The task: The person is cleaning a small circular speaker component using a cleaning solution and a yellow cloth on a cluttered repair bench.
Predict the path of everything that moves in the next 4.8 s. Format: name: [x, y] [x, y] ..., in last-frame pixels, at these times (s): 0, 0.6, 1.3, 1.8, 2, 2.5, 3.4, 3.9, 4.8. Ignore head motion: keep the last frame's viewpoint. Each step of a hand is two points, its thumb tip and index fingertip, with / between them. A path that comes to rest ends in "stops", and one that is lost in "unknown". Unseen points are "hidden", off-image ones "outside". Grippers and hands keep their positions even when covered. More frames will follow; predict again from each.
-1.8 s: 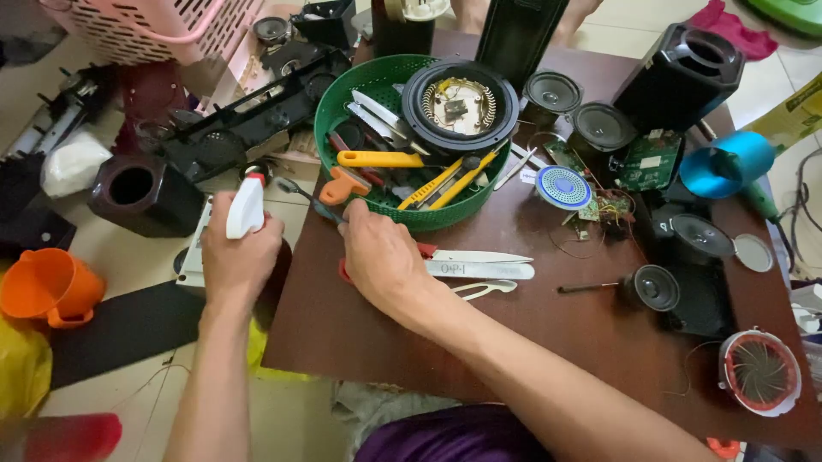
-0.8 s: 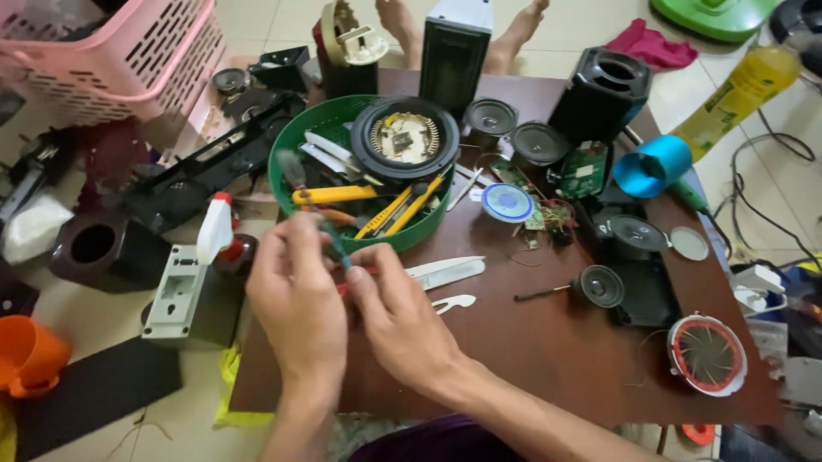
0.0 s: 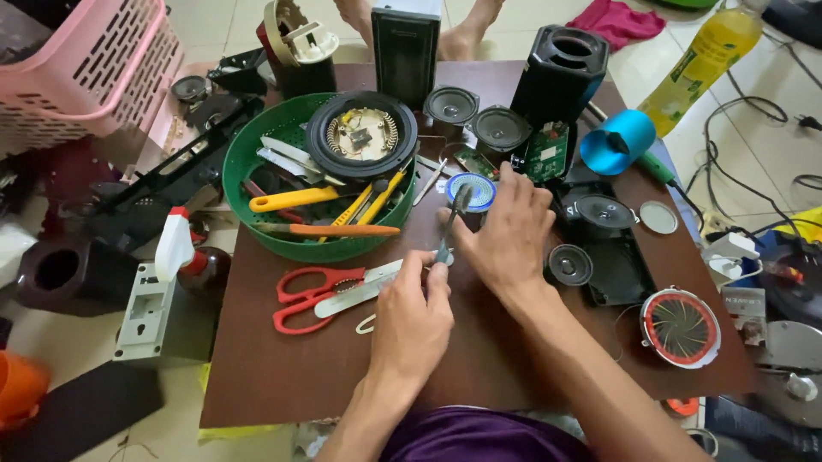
blue-gray toothbrush: [446, 240] [448, 262] [445, 255] [434, 253] [431, 251] [445, 276] [442, 275] [424, 248] [453, 257]
small round speaker with blue perforated top: [470, 195] [467, 231] [466, 232] stops
left hand: [439, 271]/[440, 265] [428, 294]/[447, 261] [423, 294]/[444, 256] [410, 289]/[426, 252] [407, 287]/[420, 254] [416, 329]/[439, 282] [414, 337]/[430, 287] [398, 291]/[414, 255] [426, 306]/[450, 261]
right hand: [441, 211]/[507, 167] [449, 256]/[481, 206] [442, 254]/[486, 209] [441, 251]/[485, 212] [443, 254]/[485, 210] [440, 258]/[483, 211] [434, 252]/[478, 212] [441, 260]/[479, 209] [446, 255]/[482, 209]

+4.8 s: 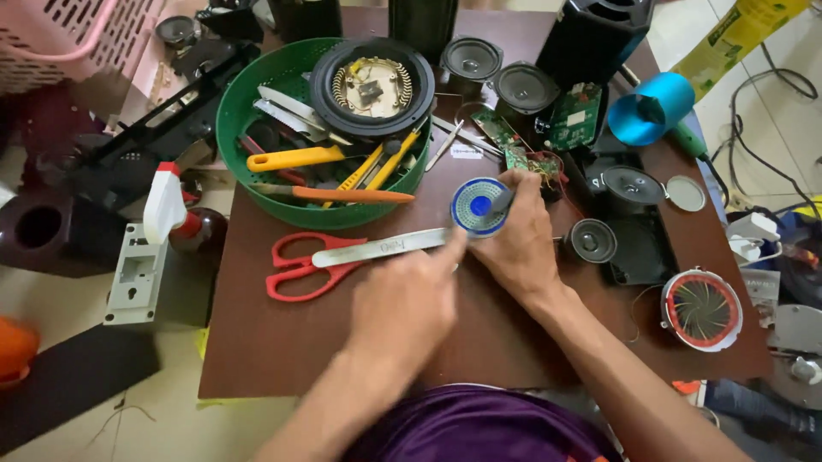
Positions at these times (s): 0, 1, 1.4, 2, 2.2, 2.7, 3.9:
blue-gray toothbrush: [473, 227] [462, 227] [442, 209] [432, 198] [454, 196] [454, 194] [442, 194]
small round speaker with blue perforated top: [480, 207] [481, 208] [480, 206] [474, 186] [474, 186] [479, 196] [474, 189]
left hand: [441, 279]/[468, 232] [443, 270]/[461, 228] [422, 248]/[437, 216] [411, 246]/[428, 205] [430, 244]/[454, 202] [427, 243]/[452, 207] [424, 234]/[438, 197]
right hand: [462, 224]/[504, 176] [461, 229]/[504, 175] [458, 232]/[504, 175] [448, 227]/[501, 151] [458, 213]/[504, 149] [458, 220]/[501, 168] [467, 212]/[492, 159]

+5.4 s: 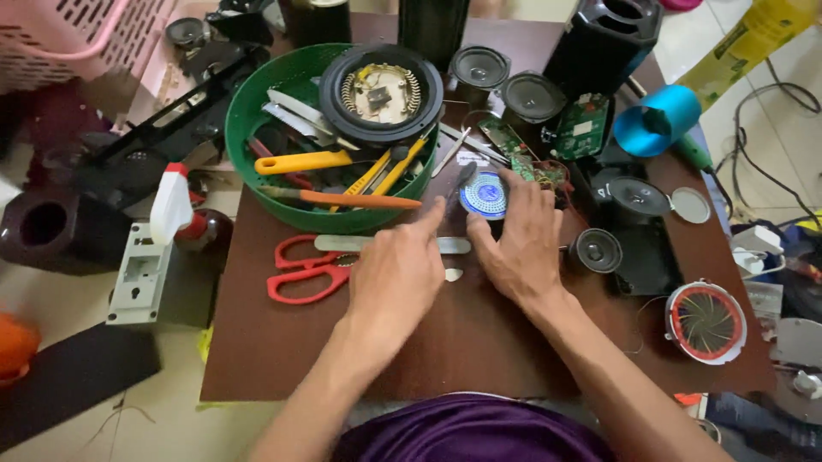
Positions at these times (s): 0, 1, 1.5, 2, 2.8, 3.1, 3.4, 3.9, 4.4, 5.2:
blue-gray toothbrush: [452, 195] [449, 214] [442, 203] [431, 228] [452, 220] [447, 210] [445, 206] [449, 194] [449, 203] [455, 235]
left hand: [425, 240]/[443, 203] [430, 263]/[440, 222] [423, 255]/[437, 214] [417, 279]/[424, 234] [439, 280]/[441, 227] [430, 268]/[436, 220] [418, 254]/[437, 216] [429, 240]/[439, 200] [427, 256]/[438, 208] [429, 303]/[441, 247]
right hand: [474, 221]/[501, 170] [481, 218]/[496, 170] [476, 218]/[497, 173] [473, 219]/[499, 175] [468, 214]/[503, 182] [463, 212]/[504, 182] [469, 219]/[505, 157] [460, 217]/[503, 175] [455, 219]/[504, 182] [465, 225]/[505, 183]

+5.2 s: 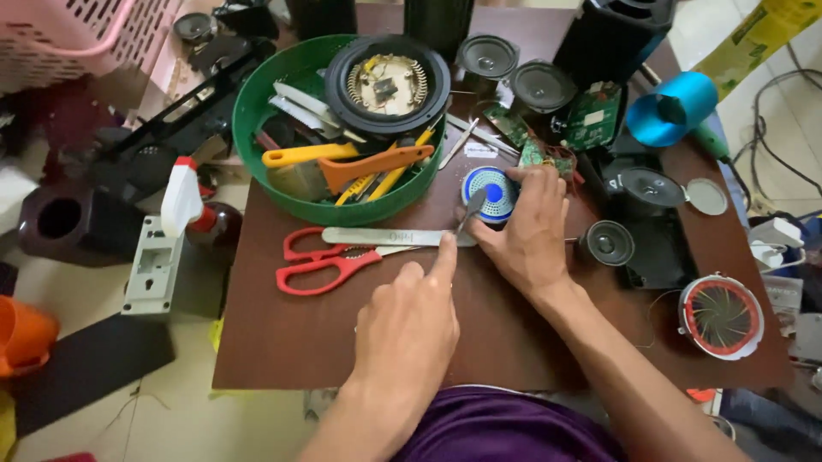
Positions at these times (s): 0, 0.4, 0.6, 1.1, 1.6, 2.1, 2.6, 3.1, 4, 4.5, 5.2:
blue-gray toothbrush: [460, 228] [460, 212] [459, 207] [456, 201] [463, 200] [466, 190] [473, 209] [478, 194] [486, 196] [483, 224] [476, 213]
left hand: [434, 296]/[447, 241] [429, 275]/[444, 225] [429, 274]/[444, 218] [426, 252]/[442, 206] [440, 253]/[452, 205] [449, 236]/[453, 203] [449, 263]/[462, 221] [461, 239]/[463, 205] [473, 238]/[473, 211] [461, 281]/[466, 243] [452, 268]/[471, 222]
right hand: [471, 218]/[512, 176] [473, 218]/[511, 173] [471, 217]/[511, 173] [485, 218]/[496, 157] [469, 209]/[501, 165] [463, 212]/[502, 166] [469, 214]/[501, 166] [469, 217]/[500, 167] [473, 217]/[501, 169] [469, 217]/[504, 167] [461, 222]/[503, 162]

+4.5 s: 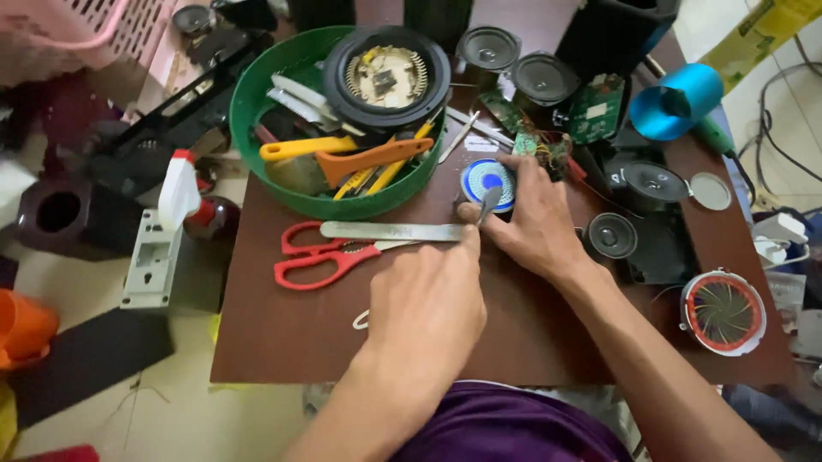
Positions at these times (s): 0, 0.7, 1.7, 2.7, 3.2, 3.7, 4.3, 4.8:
blue-gray toothbrush: [480, 219] [473, 208] [482, 241] [455, 213] [474, 232] [465, 228] [459, 200] [417, 213]
left hand: [458, 278]/[464, 239] [449, 264]/[468, 218] [459, 303]/[479, 238] [435, 276]/[448, 218] [445, 300]/[467, 235] [436, 292]/[458, 231] [440, 258]/[457, 202] [282, 177]/[303, 192]
right hand: [467, 213]/[503, 162] [459, 218]/[502, 157] [450, 224]/[512, 170] [462, 215]/[509, 161] [453, 215]/[513, 165] [456, 218]/[510, 169] [460, 213]/[512, 159] [450, 215]/[509, 164]

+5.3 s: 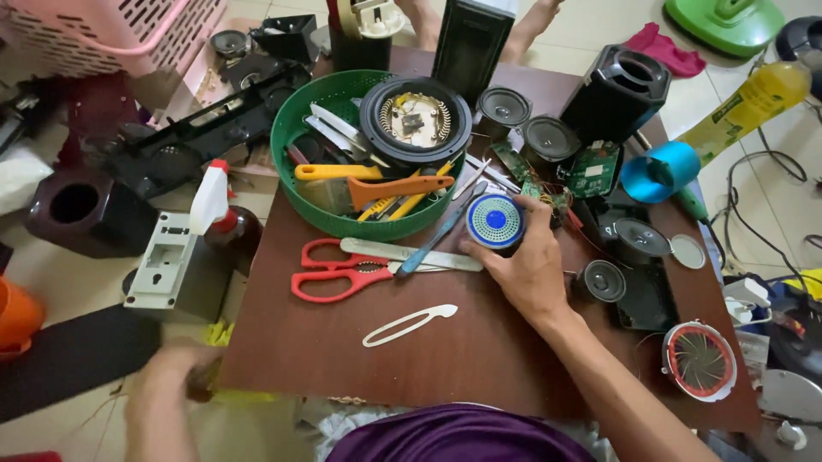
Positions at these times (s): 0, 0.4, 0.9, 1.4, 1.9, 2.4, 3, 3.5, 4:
small round speaker with blue perforated top: [495, 222] [494, 223] [502, 232] [509, 225] [510, 228] [516, 230] [535, 221] [522, 224] [520, 214]
yellow cloth: [218, 344] [214, 298] [386, 256] [372, 264] [389, 262] [402, 262] [401, 261] [433, 271] [431, 270]
left hand: [236, 349]/[218, 381] [232, 275]/[214, 293] [496, 244]/[486, 230] [462, 247]/[451, 238] [488, 233]/[495, 206] [507, 245]/[520, 200] [503, 236]/[502, 204] [514, 212]/[519, 204] [514, 201]/[504, 186]
right hand: [462, 247]/[514, 200] [464, 249]/[509, 199] [472, 253]/[506, 202] [480, 241]/[529, 197] [486, 248]/[532, 207] [501, 247]/[536, 212] [502, 233]/[563, 200] [546, 182]/[533, 180] [541, 177]/[507, 183]

